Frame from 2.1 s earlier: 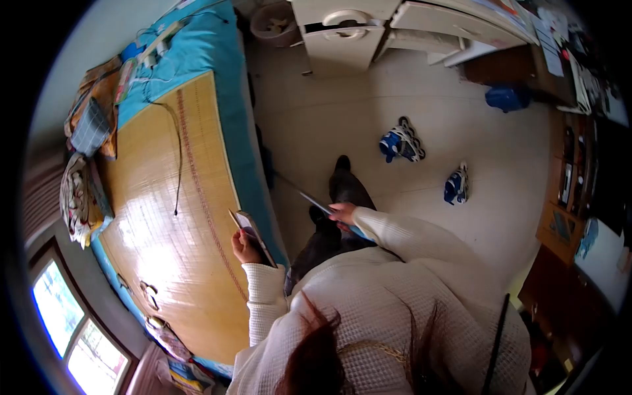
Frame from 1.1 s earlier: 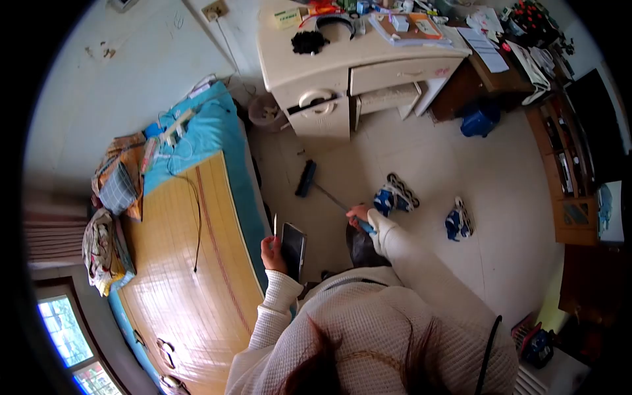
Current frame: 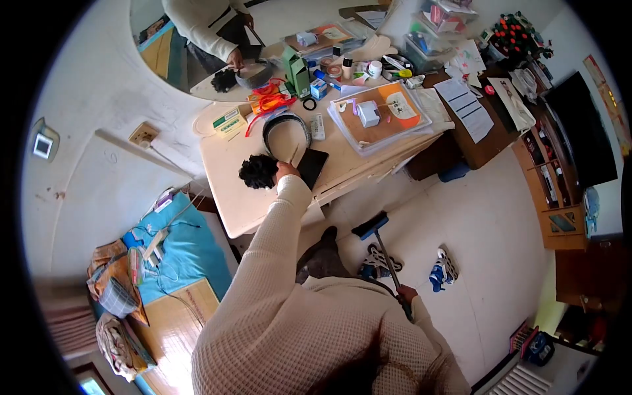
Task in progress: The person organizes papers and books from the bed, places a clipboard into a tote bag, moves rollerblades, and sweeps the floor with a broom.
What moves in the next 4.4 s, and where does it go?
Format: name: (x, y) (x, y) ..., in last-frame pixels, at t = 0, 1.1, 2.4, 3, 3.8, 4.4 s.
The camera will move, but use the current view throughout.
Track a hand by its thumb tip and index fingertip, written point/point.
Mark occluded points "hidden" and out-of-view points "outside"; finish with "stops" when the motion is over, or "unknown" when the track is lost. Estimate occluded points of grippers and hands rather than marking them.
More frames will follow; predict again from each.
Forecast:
blue broom with metal handle: (385, 255) (386, 252) (377, 279) (332, 293) (337, 348) (368, 388)
smartphone: (311, 168) (321, 178) (229, 316) (156, 300) hidden hidden
left hand: (290, 163)/(283, 167) (309, 164)/(337, 178) (230, 318)/(228, 316) (174, 291)/(174, 289) (256, 284)/(256, 278) (352, 331)/(352, 327)
right hand: (397, 289)/(397, 290) (393, 282)/(393, 283) (395, 296)/(398, 298) (346, 303)/(345, 309) (336, 375)/(339, 368) outside

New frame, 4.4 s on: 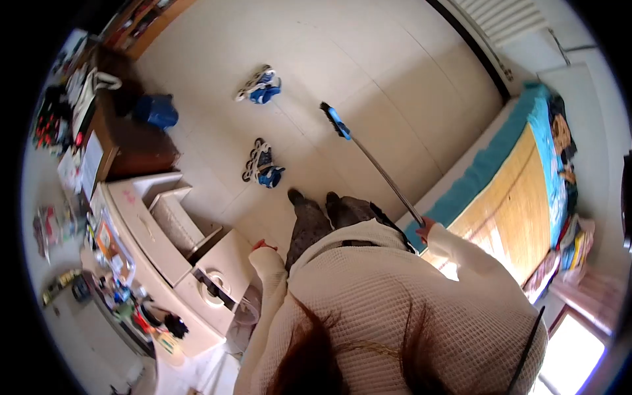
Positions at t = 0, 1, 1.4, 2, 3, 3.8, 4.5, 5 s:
blue broom with metal handle: (380, 172) (370, 99) (374, 93) (442, 106) (447, 89) (465, 56) (468, 34) outside
left hand: (270, 232)/(269, 229) (358, 132)/(358, 142) (364, 95)/(362, 105) (423, 116)/(416, 113) (439, 90)/(435, 91) (457, 61)/(453, 57) (464, 52)/(462, 51) (427, 2)/(427, 2)
right hand: (415, 229)/(416, 218) (339, 127)/(352, 128) (348, 98)/(350, 97) (413, 97)/(422, 106) (426, 87)/(428, 93) (445, 52)/(445, 56) (472, 34)/(472, 40) outside/(422, 2)

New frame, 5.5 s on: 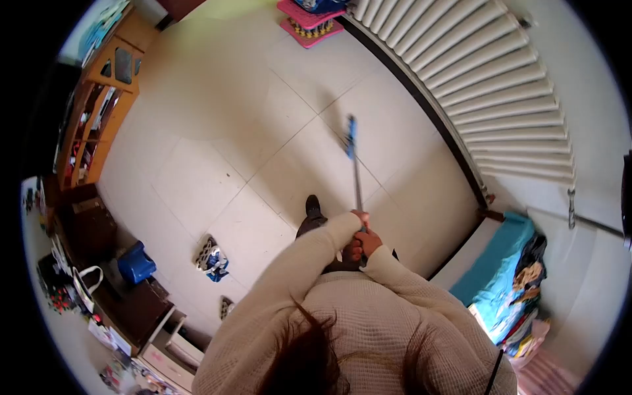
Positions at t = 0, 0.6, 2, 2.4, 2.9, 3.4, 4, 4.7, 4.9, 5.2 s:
blue broom with metal handle: (357, 183) (274, 150) (293, 319) (285, 311) (244, 306) (259, 335) (250, 353) (257, 376) (228, 372) (201, 359)
left hand: (364, 207)/(365, 216) (321, 167)/(325, 172) (318, 273)/(312, 272) (294, 275)/(299, 272) (254, 271)/(258, 266) (265, 305)/(267, 302) (249, 330)/(250, 328) (248, 357)/(249, 355) (222, 351)/(223, 349) (204, 338)/(206, 335)
right hand: (353, 229)/(353, 226) (328, 186)/(326, 176) (310, 311)/(307, 306) (295, 308)/(298, 306) (257, 316)/(256, 312) (258, 333)/(260, 333) (249, 368)/(250, 365) (246, 380)/(244, 378) (221, 378)/(219, 376) (206, 374)/(205, 373)

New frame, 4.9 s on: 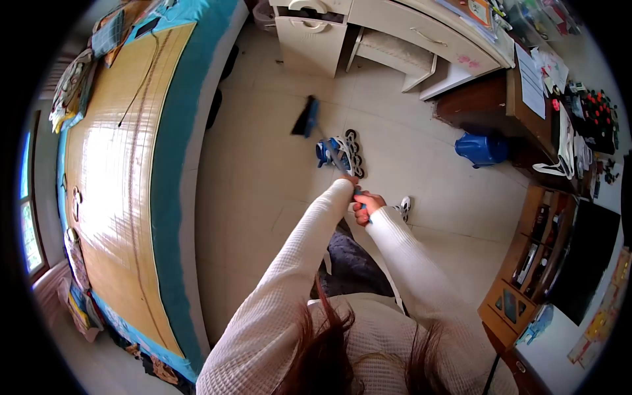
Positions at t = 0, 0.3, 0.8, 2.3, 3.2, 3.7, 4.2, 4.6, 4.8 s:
blue broom with metal handle: (331, 150) (394, 156) (335, 111) (401, 79) (423, 194) (436, 204) (426, 188) (406, 172) (378, 168)
left hand: (356, 183)/(356, 188) (392, 201)/(389, 202) (346, 168)/(343, 168) (399, 100)/(394, 104) (409, 248)/(400, 245) (430, 248)/(420, 251) (432, 239)/(425, 245) (421, 218)/(417, 225) (398, 207)/(395, 214)
right hand: (355, 197)/(360, 197) (390, 202)/(393, 203) (353, 153)/(356, 153) (402, 99)/(398, 103) (415, 260)/(412, 258) (432, 264)/(430, 262) (438, 260)/(435, 252) (430, 245)/(427, 232) (413, 226)/(406, 214)

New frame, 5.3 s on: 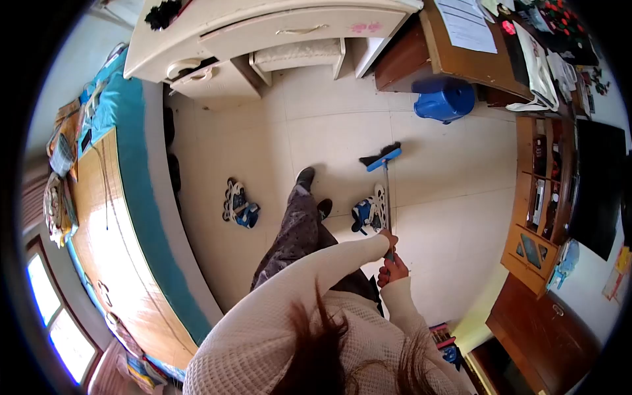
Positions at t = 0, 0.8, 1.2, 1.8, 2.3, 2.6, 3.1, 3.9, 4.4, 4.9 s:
blue broom with metal handle: (387, 197) (403, 139) (379, 113) (440, 142) (433, 189) (428, 207) (479, 244) (499, 214) (460, 246) (425, 228)
left hand: (393, 240)/(389, 245) (399, 188)/(393, 193) (383, 154)/(381, 161) (419, 179)/(416, 176) (412, 240)/(405, 239) (408, 245)/(403, 244) (455, 259)/(453, 258) (484, 204)/(485, 200) (443, 234)/(441, 227) (428, 224)/(428, 219)
right hand: (384, 260)/(388, 249) (396, 197)/(401, 191) (392, 164)/(389, 158) (447, 187)/(445, 184) (431, 262)/(431, 251) (427, 259)/(430, 250) (456, 256)/(452, 256) (496, 193)/(486, 193) (469, 228)/(465, 227) (433, 205)/(433, 201)

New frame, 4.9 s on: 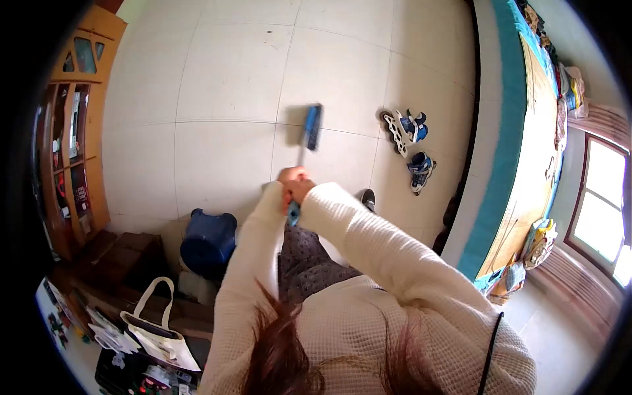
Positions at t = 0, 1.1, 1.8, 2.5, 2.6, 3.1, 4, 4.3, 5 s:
blue broom with metal handle: (301, 159) (376, 115) (414, 103) (403, 101) (402, 101) (411, 113) (424, 118) (423, 121) (422, 126)
blue and white rollerblade: (421, 171) (421, 171) (421, 171) (414, 171) (414, 167) (408, 146) (420, 177) (415, 203) (401, 241)
blue and white rollerblade: (405, 130) (430, 117) (431, 127) (412, 133) (413, 133) (419, 142) (442, 163) (436, 184) (422, 217)
left hand: (304, 173)/(302, 181) (389, 165)/(386, 166) (421, 133)/(417, 134) (407, 136)/(404, 136) (407, 139)/(404, 137) (411, 152)/(410, 151) (420, 148)/(416, 145) (415, 147)/(411, 143) (410, 150)/(406, 146)
right hand: (284, 186)/(285, 191) (432, 133)/(436, 128) (423, 139)/(424, 137) (430, 161)/(435, 158) (436, 158)/(440, 154) (432, 138)/(437, 134) (436, 178)/(439, 176) (430, 198)/(434, 199) (418, 231)/(417, 236)

